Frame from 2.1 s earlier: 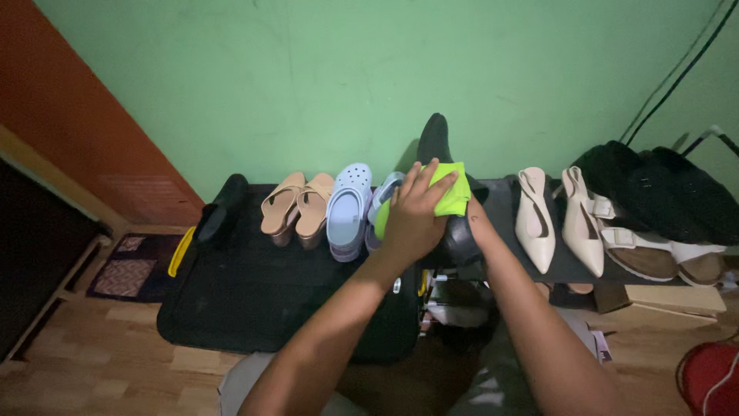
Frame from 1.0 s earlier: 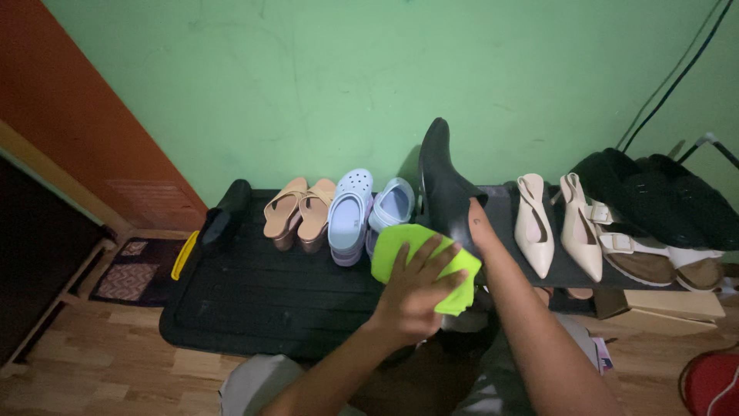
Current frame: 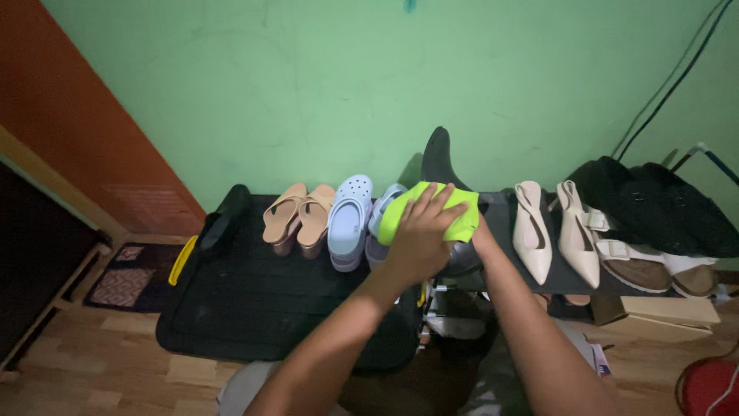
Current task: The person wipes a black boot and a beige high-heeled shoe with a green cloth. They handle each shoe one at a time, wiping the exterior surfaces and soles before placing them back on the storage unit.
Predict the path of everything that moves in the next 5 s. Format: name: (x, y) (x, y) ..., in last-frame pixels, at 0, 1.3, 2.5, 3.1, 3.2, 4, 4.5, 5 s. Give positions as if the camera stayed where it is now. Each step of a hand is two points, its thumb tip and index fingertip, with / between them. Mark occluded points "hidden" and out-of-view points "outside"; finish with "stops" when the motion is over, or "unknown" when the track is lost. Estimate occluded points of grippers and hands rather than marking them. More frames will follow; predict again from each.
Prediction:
lime green cloth: (430, 214) (382, 246) (394, 241) (394, 257) (396, 262) (395, 241) (403, 260) (401, 289)
left hand: (454, 239)/(465, 206) (383, 245)/(359, 205) (404, 247)/(417, 215) (412, 276)/(429, 237) (415, 280)/(431, 243) (407, 249)/(412, 216) (420, 279)/(430, 235) (421, 310)/(430, 278)

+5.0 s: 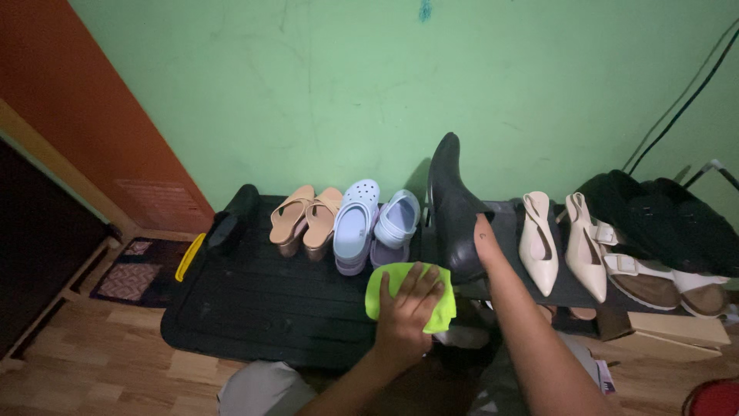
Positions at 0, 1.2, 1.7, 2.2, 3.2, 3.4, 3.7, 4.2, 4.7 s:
lime green cloth: (410, 295) (432, 252) (432, 279) (425, 236) (435, 260) (434, 267) (433, 277) (429, 291) (420, 301)
left hand: (430, 317)/(439, 285) (454, 279)/(472, 245) (457, 312)/(474, 281) (435, 239)/(446, 201) (462, 290)/(480, 255) (461, 296)/(478, 262) (457, 309)/(477, 275) (447, 327)/(468, 299) (439, 328)/(454, 310)

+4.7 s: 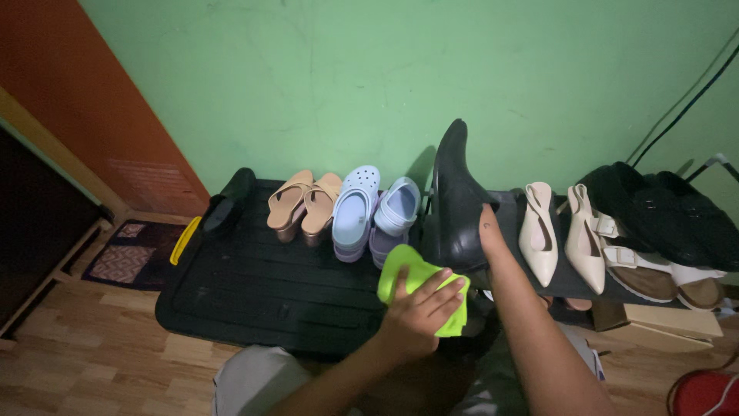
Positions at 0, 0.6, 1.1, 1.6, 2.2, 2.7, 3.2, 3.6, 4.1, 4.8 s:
black ankle boot: (457, 201) (472, 206) (473, 209) (497, 220) (481, 188) (445, 205) (448, 213) (446, 215) (445, 203) (445, 222)
lime green cloth: (423, 289) (432, 274) (429, 235) (457, 214) (445, 180) (415, 180) (412, 193) (418, 202) (416, 207) (415, 179)
left hand: (441, 316)/(456, 298) (439, 290)/(433, 253) (430, 247)/(433, 215) (458, 220)/(468, 184) (441, 191)/(444, 143) (421, 178)/(410, 140) (452, 202)/(446, 161) (455, 222)/(456, 181) (409, 220)/(411, 184) (451, 190)/(457, 150)
right hand: (465, 206)/(455, 205) (469, 209)/(472, 191) (464, 220)/(467, 200) (503, 210)/(499, 194) (517, 198)/(489, 162) (481, 189)/(458, 181) (463, 202)/(443, 188) (472, 194)/(453, 185) (491, 175)/(456, 167) (504, 168)/(455, 163)

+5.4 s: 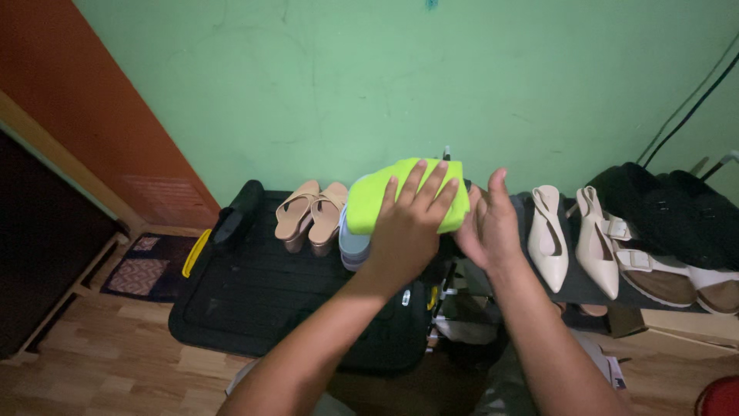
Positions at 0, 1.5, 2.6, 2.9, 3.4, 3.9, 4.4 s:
black ankle boot: (441, 237) (427, 233) (426, 228) (424, 218) (422, 220) (418, 229) (431, 221)
lime green cloth: (408, 198) (400, 189) (400, 205) (400, 226) (398, 254) (385, 186) (401, 219)
left hand: (440, 217)/(453, 181) (440, 196)/(444, 177) (423, 235)/(438, 210) (423, 261)/(436, 233) (404, 271)/(403, 241) (392, 210)/(389, 167) (410, 254)/(417, 217)
right hand: (504, 174)/(442, 176) (493, 181)/(436, 172) (504, 170)/(426, 176) (510, 167)/(432, 169) (503, 168)/(427, 181) (447, 193)/(431, 199) (461, 179)/(436, 181)

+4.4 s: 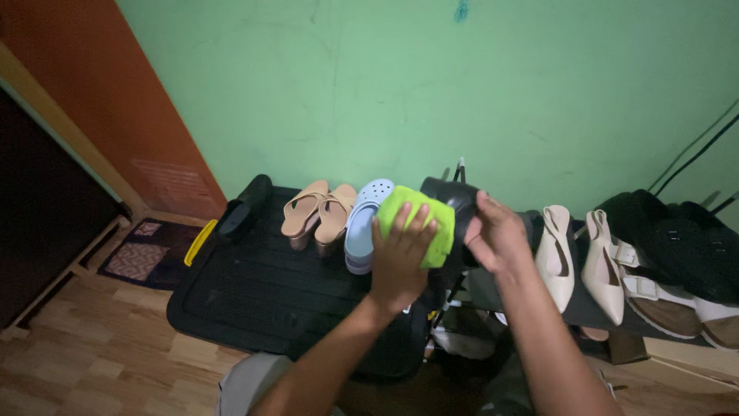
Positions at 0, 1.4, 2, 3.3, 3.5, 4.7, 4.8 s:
black ankle boot: (446, 229) (443, 229) (442, 225) (457, 217) (456, 218) (466, 205) (473, 210)
lime green cloth: (417, 225) (348, 211) (368, 188) (428, 255) (417, 263) (394, 241) (394, 236)
left hand: (423, 261)/(434, 224) (326, 189)/(341, 171) (364, 188)/(357, 168) (433, 289)/(452, 254) (418, 291)/(435, 257) (402, 251)/(389, 222) (401, 243)/(388, 209)
right hand: (480, 190)/(454, 190) (496, 186)/(467, 183) (495, 186)/(466, 186) (514, 187)/(488, 195) (514, 193)/(487, 193) (503, 206)/(479, 206) (486, 212)/(469, 214)

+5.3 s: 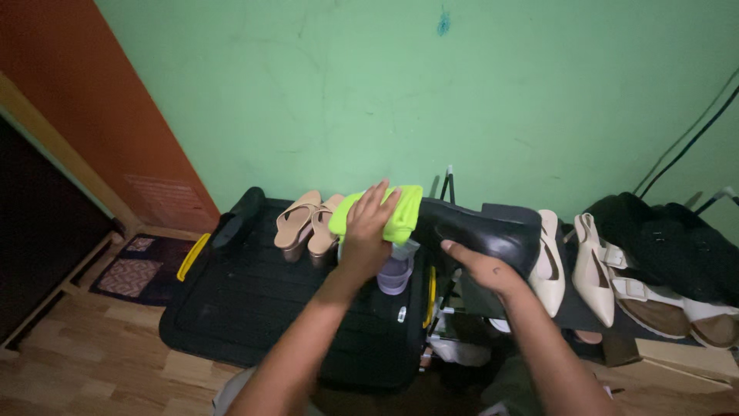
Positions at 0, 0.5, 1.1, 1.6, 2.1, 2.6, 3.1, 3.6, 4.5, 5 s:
lime green cloth: (379, 214) (421, 220) (454, 232) (447, 227) (401, 210) (407, 213) (452, 230) (447, 223) (409, 205) (389, 197)
left hand: (382, 233)/(397, 188) (458, 260)/(459, 207) (474, 281)/(497, 237) (458, 270)/(481, 231) (416, 228)/(426, 201) (427, 239)/(433, 200) (473, 271)/(488, 231) (464, 260)/(472, 221) (413, 223)/(433, 195) (385, 213)/(393, 182)
right hand: (446, 245)/(441, 239) (446, 272)/(439, 266) (448, 274)/(447, 249) (446, 271)/(443, 250) (429, 263)/(447, 275) (440, 262)/(449, 270) (449, 263)/(448, 246) (448, 262)/(447, 250) (441, 262)/(454, 270) (454, 258)/(463, 266)

